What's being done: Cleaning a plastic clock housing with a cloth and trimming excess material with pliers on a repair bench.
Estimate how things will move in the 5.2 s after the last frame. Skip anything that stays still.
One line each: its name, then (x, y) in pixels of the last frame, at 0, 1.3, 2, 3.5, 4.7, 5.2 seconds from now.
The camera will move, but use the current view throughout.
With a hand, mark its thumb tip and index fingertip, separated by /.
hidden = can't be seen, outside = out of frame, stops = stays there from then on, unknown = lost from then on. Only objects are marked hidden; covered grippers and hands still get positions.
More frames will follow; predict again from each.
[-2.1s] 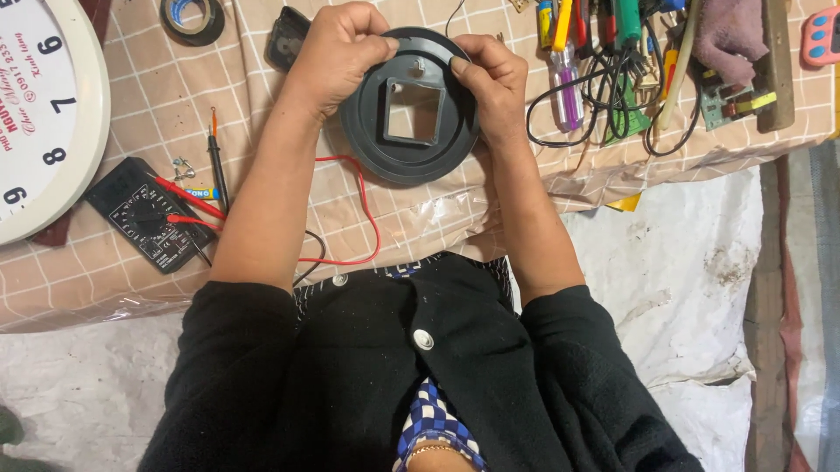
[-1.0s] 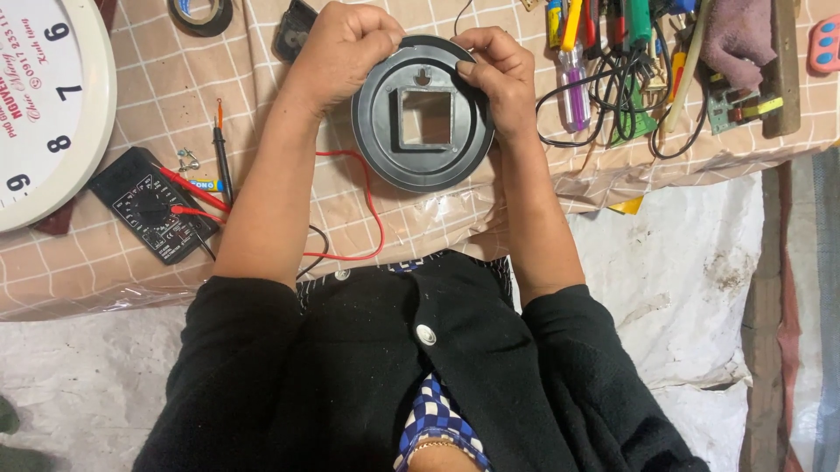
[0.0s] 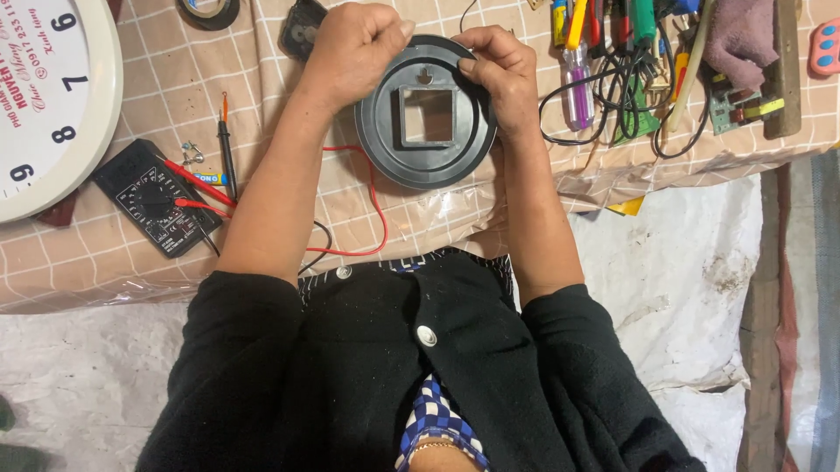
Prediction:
round black plastic clock housing with square opening: (427, 111) (394, 106) (395, 107) (398, 104) (397, 102) (405, 45)
left hand: (412, 30)/(384, 54) (373, 44)/(381, 47) (374, 45)/(377, 52) (374, 36)/(368, 48) (369, 39)/(362, 48) outside/(311, 12)
right hand: (463, 64)/(457, 43) (421, 36)/(421, 35) (385, 32)/(407, 40) (416, 15)/(411, 30) (420, 30)/(410, 30) (444, 28)/(440, 16)

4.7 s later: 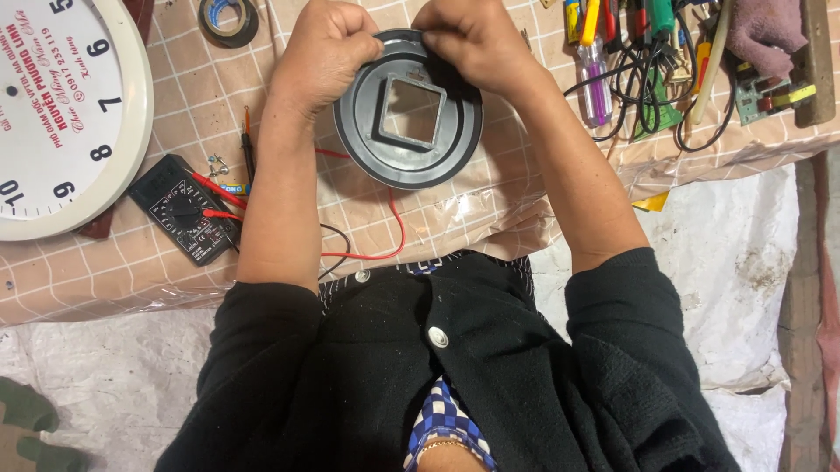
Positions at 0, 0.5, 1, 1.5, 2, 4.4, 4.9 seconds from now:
round black plastic clock housing with square opening: (408, 109) (415, 53) (413, 74) (418, 73) (417, 75) (406, 32) (400, 23)
left hand: (380, 49)/(373, 58) (351, 0)/(322, 27) (374, 11)/(355, 32) outside/(354, 33) (378, 11)/(371, 30) unknown
right hand: (429, 37)/(419, 38) (452, 34)/(449, 22) (449, 57)/(439, 26) (457, 54)/(444, 29) (456, 55)/(442, 33) (470, 23)/(484, 45) (458, 51)/(464, 50)

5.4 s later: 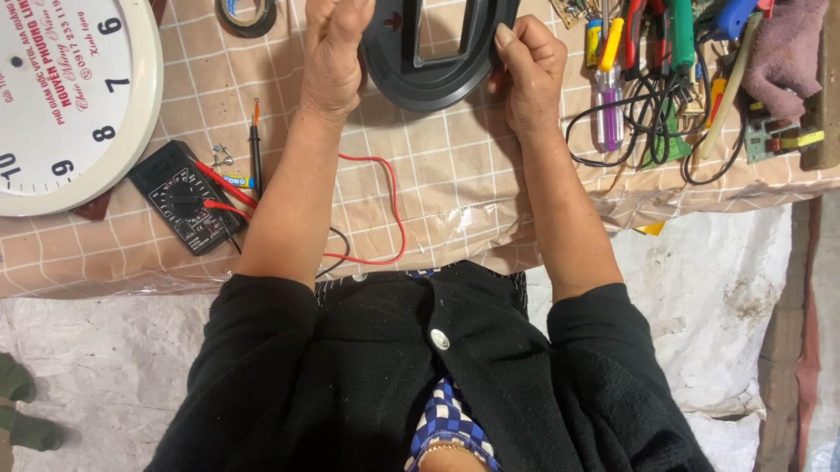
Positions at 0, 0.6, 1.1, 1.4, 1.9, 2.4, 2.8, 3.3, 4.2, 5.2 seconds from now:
round black plastic clock housing with square opening: (437, 30) (429, 27) (432, 32) (456, 23) outside outside outside outside outside outside
left hand: outside/(356, 29) outside outside outside outside/(381, 43) outside/(359, 42) outside/(349, 20) outside/(358, 22) (408, 5)/(390, 30) (400, 13)/(390, 20)
right hand: (501, 31)/(506, 57) (487, 52)/(493, 42) (500, 41)/outside (523, 24)/(497, 31) (533, 11)/(483, 13) (519, 19)/(481, 68) (499, 44)/(494, 40) (508, 37)/(506, 44) (497, 46)/(477, 55) (506, 38)/(507, 23)

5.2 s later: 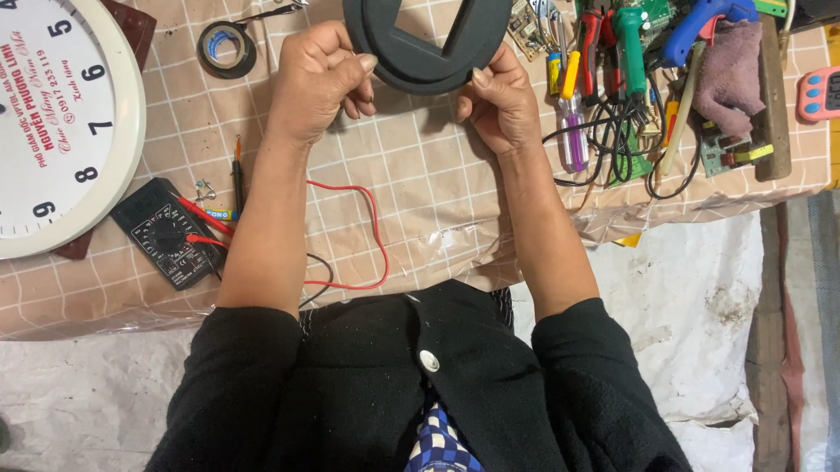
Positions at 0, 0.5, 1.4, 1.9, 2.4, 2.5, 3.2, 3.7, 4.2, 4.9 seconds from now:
round black plastic clock housing with square opening: (428, 22) (411, 71) (403, 88) (395, 86) (397, 86) (401, 86) (403, 90) (402, 95) stops
left hand: (374, 59)/(365, 65) (327, 25)/(381, 32) (328, 33)/(381, 56) (315, 39)/(369, 54) (327, 46)/(374, 66) (337, 47)/(372, 65) (309, 48)/(374, 59) (304, 41)/(377, 66) (318, 30)/(382, 65) (320, 31)/(381, 71)
right hand: (474, 76)/(474, 63) (497, 86)/(485, 68) (477, 84)/(471, 47) (471, 88)/(460, 47) (462, 96)/(454, 59) (461, 94)/(455, 60) (465, 102)/(466, 77) (468, 112)/(470, 81) (472, 102)/(460, 75) (471, 112)/(464, 67)

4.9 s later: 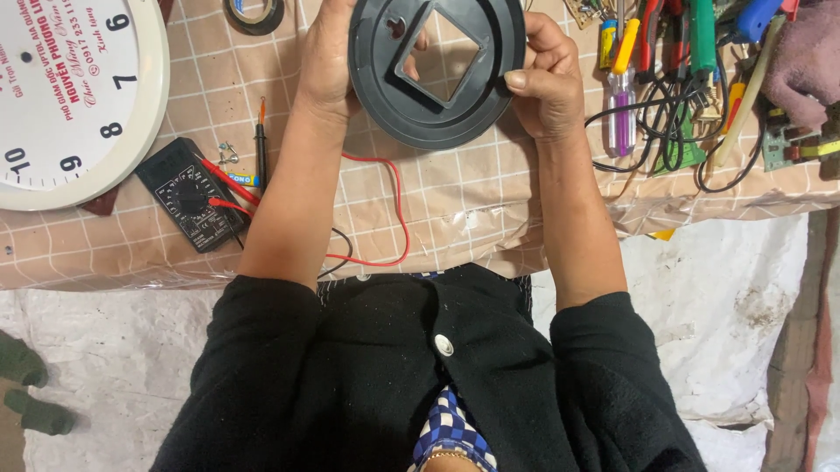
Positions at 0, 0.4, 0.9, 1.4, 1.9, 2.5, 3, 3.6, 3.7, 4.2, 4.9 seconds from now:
round black plastic clock housing with square opening: (437, 62) (447, 28) (440, 30) (433, 34) (433, 34) (433, 35) (432, 32) (430, 28) (433, 25) (430, 28) (443, 36)
left hand: outside/(415, 26) outside outside/(374, 13) outside outside outside/(317, 9) outside outside outside/(332, 11) outside (358, 10)/(334, 30)
right hand: (509, 79)/(505, 27) (514, 63)/(518, 14) (496, 69)/(509, 14) (492, 74)/(503, 17) (494, 71)/(504, 19) (498, 72)/(506, 16) (493, 72)/(504, 22) (492, 70)/(506, 17) (493, 70)/(508, 15) (484, 75)/(501, 23) (518, 55)/(515, 20)

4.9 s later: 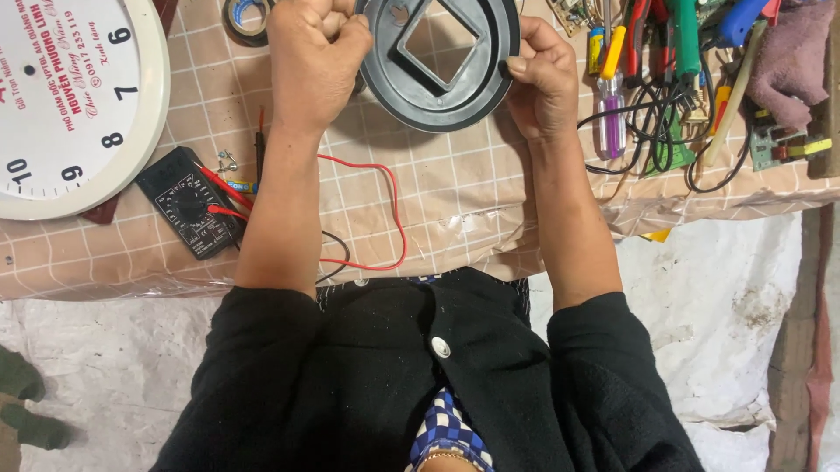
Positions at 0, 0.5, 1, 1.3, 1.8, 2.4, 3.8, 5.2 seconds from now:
round black plastic clock housing with square opening: (437, 47) (443, 42) (443, 28) (446, 30) (449, 27) (454, 26) (450, 29) (443, 33)
left hand: (354, 24)/(332, 43) (347, 43)/(313, 42) (365, 9)/(348, 15) (367, 25)/(342, 24) (365, 15)/(329, 29) (405, 51)/(404, 24) (412, 61)/(412, 10) (398, 60)/(394, 18)
right hand: (510, 64)/(506, 31) (517, 55)/(513, 22) (490, 62)/(516, 3) (494, 67)/(516, 4) (481, 74)/outside (491, 69)/(505, 10) (499, 66)/(489, 21) (500, 57)/(482, 59)

